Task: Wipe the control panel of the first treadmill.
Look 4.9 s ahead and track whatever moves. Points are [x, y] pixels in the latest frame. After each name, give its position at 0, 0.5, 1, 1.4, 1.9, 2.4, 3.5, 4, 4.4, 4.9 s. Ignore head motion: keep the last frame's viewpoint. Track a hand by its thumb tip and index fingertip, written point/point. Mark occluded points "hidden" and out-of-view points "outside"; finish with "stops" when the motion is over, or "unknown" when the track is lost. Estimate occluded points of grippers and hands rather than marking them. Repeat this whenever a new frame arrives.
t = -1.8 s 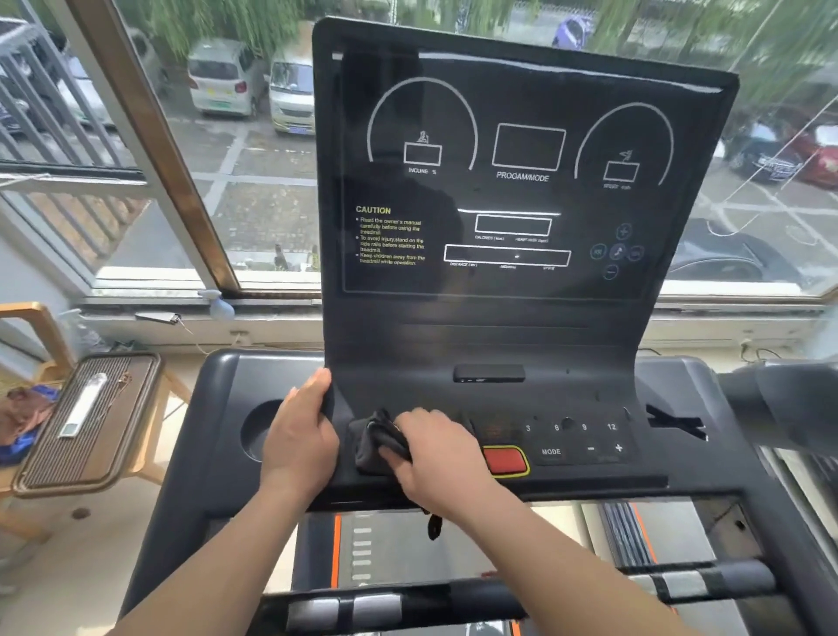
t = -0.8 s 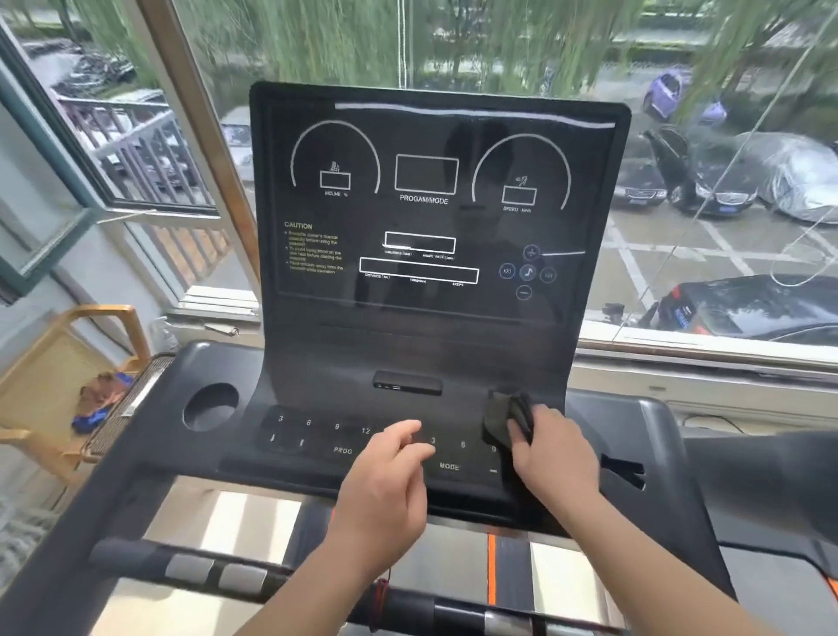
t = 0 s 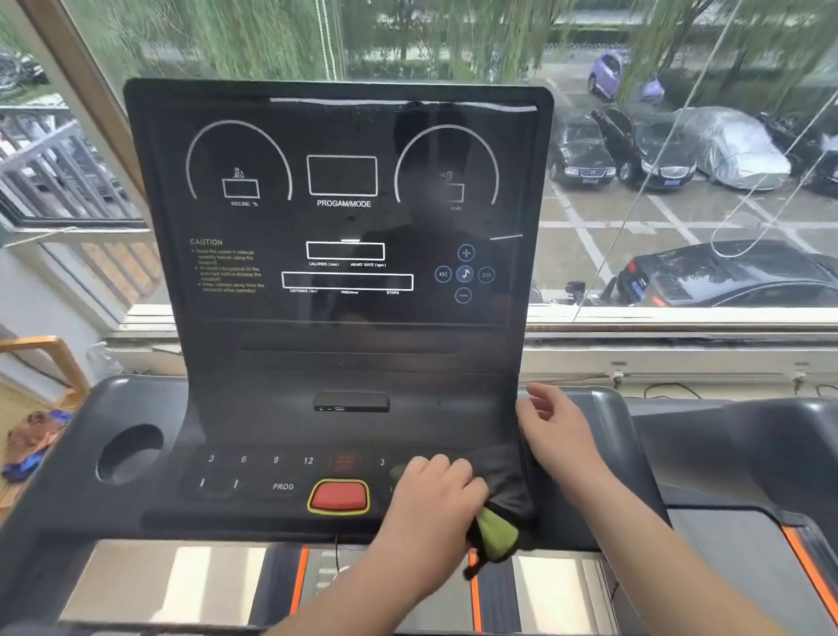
dark grey and green cleaning cloth: [495, 501] [483, 394] [510, 450] [517, 476] [492, 428] [491, 415] [521, 506] [446, 385] [350, 380] [355, 379]
left hand: [449, 551]/[465, 518] [461, 446]/[479, 399] [472, 472]/[495, 442] [495, 497]/[513, 452] [473, 450]/[490, 408] [474, 448]/[490, 409] [490, 515]/[505, 479] [414, 378]/[435, 383] [308, 365]/[338, 358] [302, 381]/[332, 358]
right hand: [523, 399]/[525, 388] [535, 386]/[518, 404] [534, 380]/[505, 385] [531, 382]/[509, 380] [530, 381]/[510, 381] [533, 380]/[517, 382] [512, 392]/[509, 381] [512, 383]/[515, 374] [428, 371]/[421, 372] [445, 393]/[470, 364]

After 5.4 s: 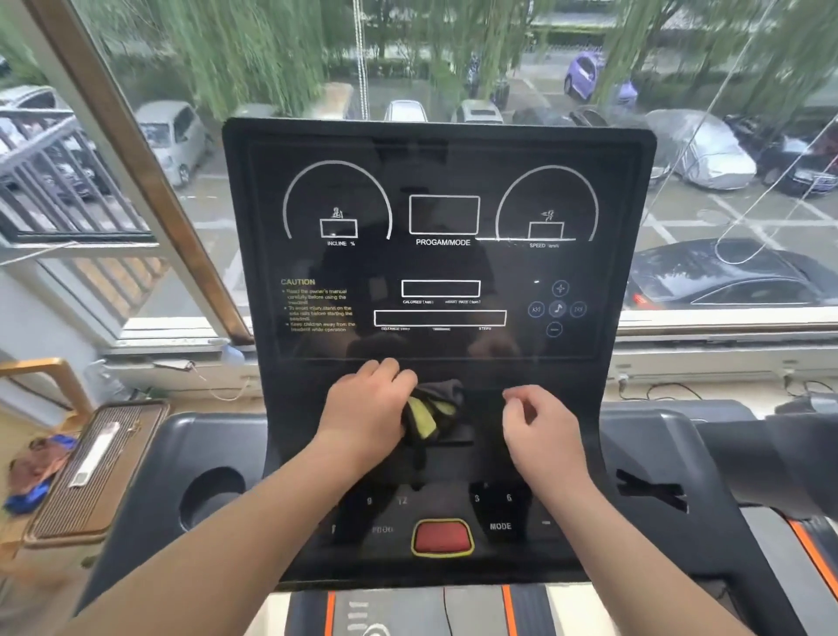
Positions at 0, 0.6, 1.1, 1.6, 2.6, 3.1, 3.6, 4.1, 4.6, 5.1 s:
dark grey and green cleaning cloth: [427, 409] [378, 380] [403, 393] [405, 389] [609, 456] [579, 455] [596, 486] [609, 549] [479, 507] [313, 424]
left hand: [382, 438]/[397, 404] [343, 416]/[356, 381] [367, 412]/[390, 386] [382, 425]/[397, 402] [589, 467]/[601, 442] [556, 491]/[570, 451] [591, 529]/[590, 487] [586, 576]/[600, 548] [442, 519]/[454, 479] [296, 394]/[315, 394]
right hand: [514, 403]/[501, 392] [482, 396]/[466, 391] [461, 392]/[446, 389] [546, 397]/[544, 382] [631, 407]/[594, 426] [630, 406]/[590, 412] [614, 422]/[588, 405] [619, 428]/[602, 444] [527, 437]/[514, 440] [419, 367]/[406, 375]

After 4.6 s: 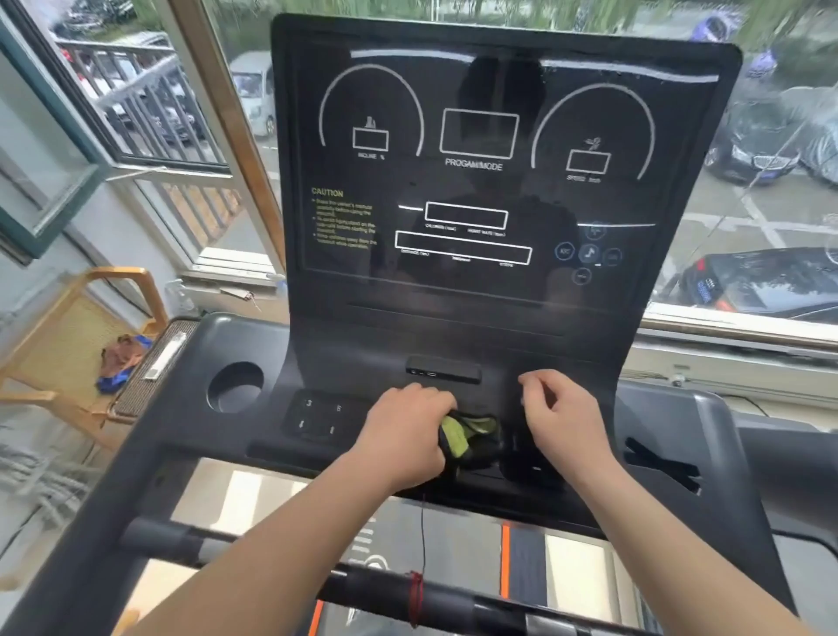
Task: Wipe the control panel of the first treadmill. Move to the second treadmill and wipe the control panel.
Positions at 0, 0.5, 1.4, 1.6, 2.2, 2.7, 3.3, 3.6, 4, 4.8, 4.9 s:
dark grey and green cleaning cloth: [469, 437] [322, 325] [362, 115] [430, 113] [507, 83] [617, 293] [577, 441] [537, 439] [521, 446] hidden hidden
left hand: [431, 440]/[451, 408] [310, 295]/[327, 298] [355, 159]/[351, 122] [441, 156]/[442, 111] [518, 155]/[530, 73] [571, 331]/[627, 314] [549, 439]/[593, 438] [528, 425]/[546, 431] [529, 386]/[552, 418] unknown
right hand: [530, 379]/[516, 380] [428, 287]/[415, 294] [617, 60]/[620, 32] [637, 82]/[624, 25] [653, 89]/[625, 29] [722, 247]/[707, 221] [645, 340]/[624, 320] [636, 380]/[620, 363] [588, 402]/[555, 406] unknown

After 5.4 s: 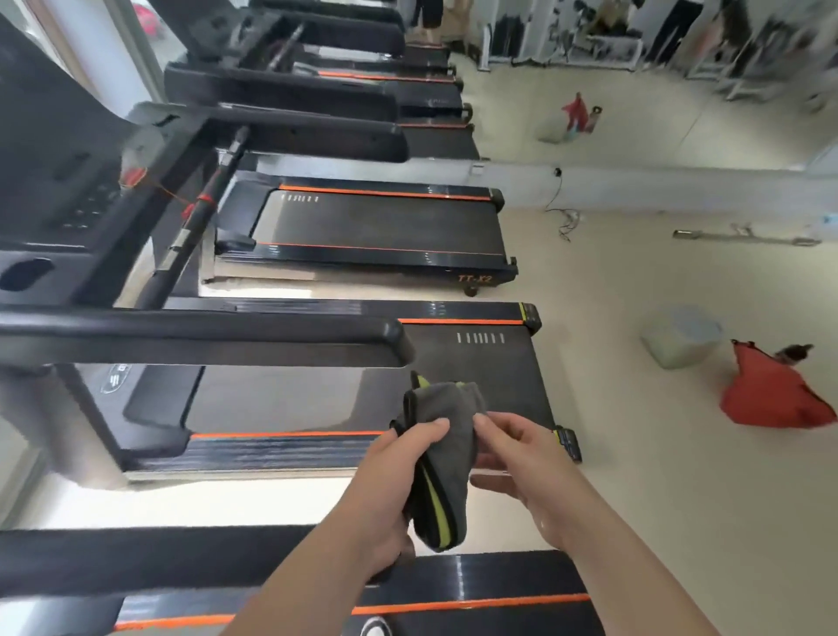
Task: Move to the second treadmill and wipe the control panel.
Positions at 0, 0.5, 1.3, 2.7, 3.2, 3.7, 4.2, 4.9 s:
dark grey and green cleaning cloth: [441, 459] [528, 354] [467, 182] [37, 133] outside outside outside outside
left hand: [447, 425]/[448, 427] [530, 321]/[522, 334] [466, 156]/[467, 171] outside/[4, 131] outside outside outside outside
right hand: [473, 417]/[464, 422] [543, 312]/[532, 330] [467, 156]/[464, 171] [2, 91]/[11, 101] outside outside outside outside

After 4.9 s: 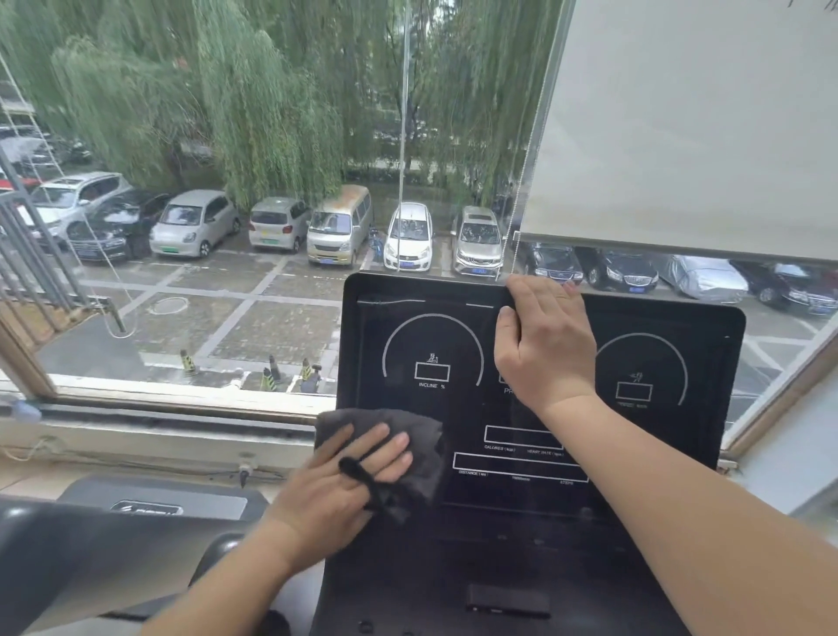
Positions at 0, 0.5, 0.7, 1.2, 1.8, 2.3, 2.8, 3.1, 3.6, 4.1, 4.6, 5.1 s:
dark grey and green cleaning cloth: [386, 456] [386, 462] [382, 426] [453, 416] [423, 343] [429, 359] [484, 382] [498, 383] [490, 382] [474, 346] [488, 350] [412, 365]
left hand: [362, 502]/[405, 453] [382, 508]/[409, 451] [362, 451]/[398, 418] [433, 450]/[467, 410] [411, 365]/[441, 332] [422, 386]/[450, 348] [456, 414]/[502, 379] [497, 429]/[521, 373] [500, 434]/[512, 372] [482, 395]/[493, 339] [492, 405]/[512, 346] [420, 423]/[426, 364]
right hand: [511, 310]/[511, 280] [509, 311]/[513, 281] [508, 310]/[512, 281] [511, 310]/[512, 280] [526, 311]/[510, 282] [597, 310]/[588, 289] [604, 318]/[585, 287] [605, 320]/[585, 287] [600, 323]/[585, 288] [601, 322]/[585, 287] [608, 323]/[587, 284] [590, 327]/[585, 289]

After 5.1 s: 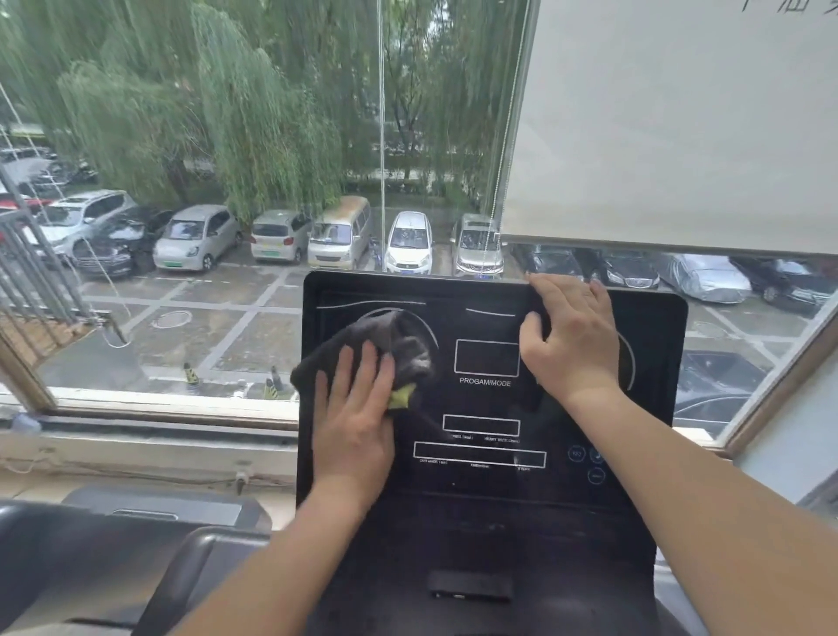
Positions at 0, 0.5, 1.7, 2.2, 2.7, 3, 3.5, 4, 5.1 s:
dark grey and green cleaning cloth: [369, 358] [330, 346] [540, 308] [577, 377] [598, 372] [606, 382] [652, 408] [639, 410] [587, 398]
left hand: [377, 413]/[382, 356] [351, 389]/[338, 338] [519, 340]/[552, 298] [550, 404]/[593, 377] [580, 395]/[613, 368] [596, 431]/[628, 379] [633, 441]/[675, 410] [622, 448]/[661, 412] [581, 437]/[605, 399]
right hand: [536, 317]/[532, 281] [536, 317]/[533, 280] [651, 308]/[635, 289] [668, 305]/[637, 283] [669, 304]/[639, 281] [690, 291]/[640, 285] [690, 292]/[657, 287] [691, 290]/[655, 289] [691, 409]/[640, 404]

